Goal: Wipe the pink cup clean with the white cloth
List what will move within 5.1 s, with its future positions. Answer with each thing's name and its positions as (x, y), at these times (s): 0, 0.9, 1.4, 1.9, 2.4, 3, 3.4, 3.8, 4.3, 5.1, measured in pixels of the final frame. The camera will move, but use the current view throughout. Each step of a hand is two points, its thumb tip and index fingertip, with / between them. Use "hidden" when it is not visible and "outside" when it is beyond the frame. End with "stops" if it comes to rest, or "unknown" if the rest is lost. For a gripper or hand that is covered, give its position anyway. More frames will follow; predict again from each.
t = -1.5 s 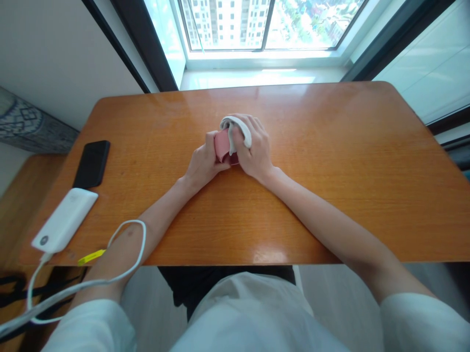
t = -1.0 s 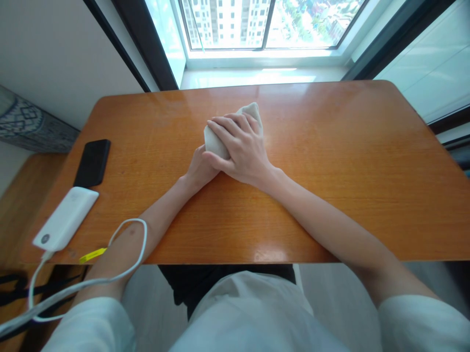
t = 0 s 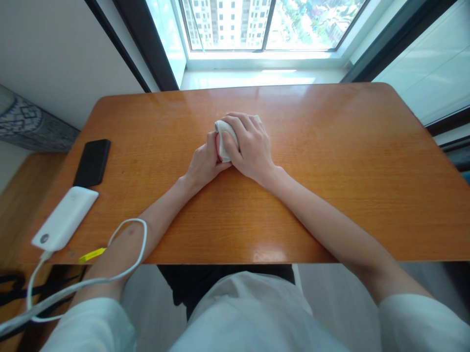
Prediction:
pink cup: (218, 145) (230, 143) (223, 146) (228, 145) (234, 143) (225, 149) stops
white cloth: (227, 137) (247, 132) (231, 136) (235, 133) (248, 127) (233, 136) (232, 137) (239, 136) stops
left hand: (235, 160)/(222, 139) (235, 158)/(223, 138) (235, 161)/(230, 142) (234, 163)/(224, 149) (240, 160)/(228, 141) (234, 162)/(223, 143) (231, 157)/(222, 153) (235, 163)/(224, 144) stops
right hand: (225, 133)/(218, 124) (258, 112)/(245, 133) (230, 120)/(228, 133) (215, 136)/(216, 142) (259, 102)/(246, 126) (233, 121)/(228, 138) (214, 140)/(208, 134) (235, 115)/(231, 133) (233, 123)/(225, 134) (230, 116)/(224, 131)

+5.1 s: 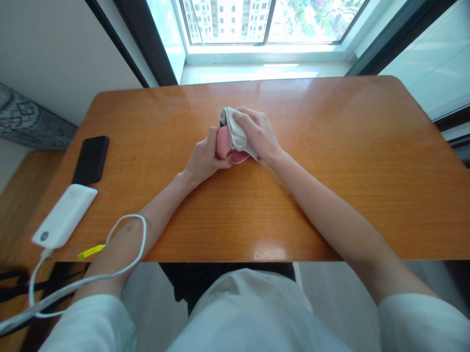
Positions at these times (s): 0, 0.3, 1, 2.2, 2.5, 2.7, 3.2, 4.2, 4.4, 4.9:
white cloth: (236, 130) (246, 131) (224, 143) (230, 132) (240, 128) (231, 132) (248, 126) (223, 136) (245, 126) (242, 126)
left hand: (233, 157)/(223, 139) (233, 158)/(224, 139) (235, 157)/(226, 146) (231, 158)/(217, 143) (227, 147)/(224, 142) (231, 149)/(225, 141) (231, 154)/(221, 139) (238, 154)/(230, 138) (237, 155)/(225, 138) (239, 159)/(233, 140)
right hand: (231, 110)/(224, 127) (246, 115)/(230, 126) (215, 134)/(217, 138) (229, 118)/(224, 127) (211, 140)/(205, 129) (215, 134)/(209, 128) (259, 107)/(241, 123) (217, 121)/(219, 129) (255, 104)/(241, 126) (254, 106)/(246, 129)

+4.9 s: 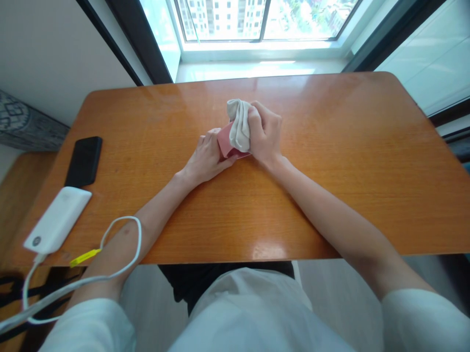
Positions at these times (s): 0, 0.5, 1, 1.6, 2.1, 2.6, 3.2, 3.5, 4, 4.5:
white cloth: (239, 124) (222, 136) (236, 123) (218, 139) (224, 134) (234, 123) (212, 139) (230, 122) (224, 132) (213, 143)
left hand: (237, 158)/(230, 138) (237, 156)/(220, 131) (236, 151)/(218, 143) (228, 145)/(223, 142) (237, 153)/(222, 133) (234, 154)/(218, 140) (230, 147)/(225, 137) (232, 152)/(218, 141) (234, 154)/(227, 147) (228, 155)/(222, 148)
right hand: (250, 103)/(243, 127) (216, 118)/(229, 134) (246, 104)/(238, 125) (208, 132)/(209, 133) (220, 116)/(220, 127) (245, 105)/(235, 127) (214, 123)/(214, 126) (253, 102)/(249, 129) (232, 106)/(238, 126) (213, 129)/(219, 140)

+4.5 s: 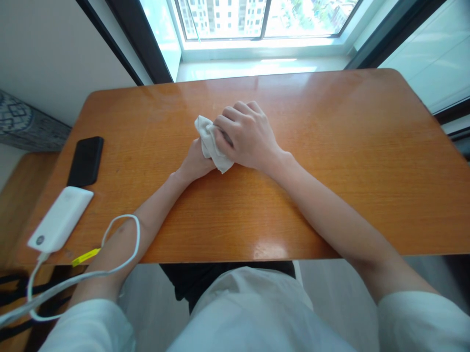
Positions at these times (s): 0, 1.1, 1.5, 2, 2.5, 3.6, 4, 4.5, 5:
pink cup: hidden hidden (231, 157) (227, 158) hidden hidden (222, 148) (220, 147) (224, 144)
white cloth: (213, 143) (207, 141) (219, 131) (219, 130) (209, 139) (209, 140) (227, 124) (227, 125) (211, 134)
left hand: (229, 155)/(222, 147) (222, 146)/(212, 145) (231, 153)/(214, 145) (228, 152)/(212, 149) (230, 154)/(216, 149) (224, 153)/(212, 153) (232, 151)/(218, 143) (232, 155)/(218, 143) (227, 149)/(214, 149)
right hand: (213, 128)/(219, 139) (209, 126)/(211, 133) (230, 107)/(235, 129) (229, 115)/(222, 124) (213, 121)/(214, 128) (203, 144)/(206, 130) (230, 110)/(232, 128) (232, 121)/(224, 125) (210, 135)/(209, 132)

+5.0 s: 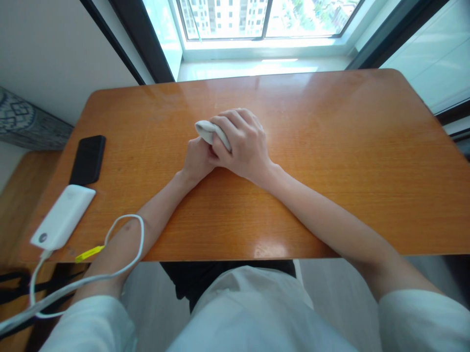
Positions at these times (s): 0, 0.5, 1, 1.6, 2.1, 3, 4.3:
pink cup: (226, 144) (230, 141) (232, 139) (235, 138) (233, 139) (227, 143) (224, 142)
white cloth: (213, 133) (246, 116) (225, 131) (245, 110) (247, 115) (239, 116) (236, 116)
left hand: (229, 149)/(216, 148) (236, 154)/(220, 142) (236, 158)/(230, 143) (239, 152)/(227, 139) (233, 153)/(225, 135) (239, 152)/(222, 142) (237, 152)/(222, 142)
right hand: (213, 134)/(211, 131) (259, 102)/(249, 127) (220, 124)/(229, 132) (257, 93)/(252, 121) (259, 102)/(245, 124) (252, 106)/(241, 127) (251, 109)/(240, 129)

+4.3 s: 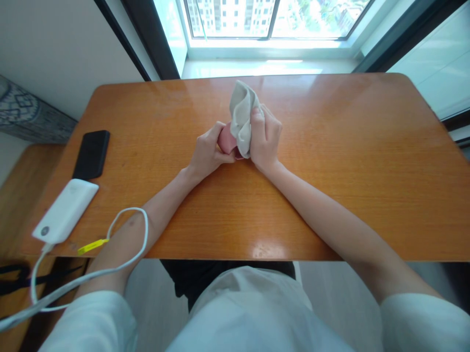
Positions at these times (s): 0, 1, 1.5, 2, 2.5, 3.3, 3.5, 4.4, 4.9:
white cloth: (243, 115) (242, 117) (235, 124) (224, 126) (256, 123) (232, 126) (230, 127) (246, 115) (241, 114)
left hand: (242, 152)/(227, 141) (240, 151)/(225, 143) (240, 152)/(227, 141) (239, 151)/(227, 143) (238, 152)/(222, 141) (237, 154)/(230, 136) (238, 154)/(229, 130) (239, 151)/(227, 128) (242, 150)/(232, 128)
right hand: (259, 108)/(246, 128) (257, 108)/(242, 124) (242, 120)/(231, 122) (236, 115)/(227, 123) (259, 113)/(250, 119) (230, 133)/(225, 119) (232, 131)/(224, 123) (255, 118)/(240, 124) (246, 116)/(236, 126)

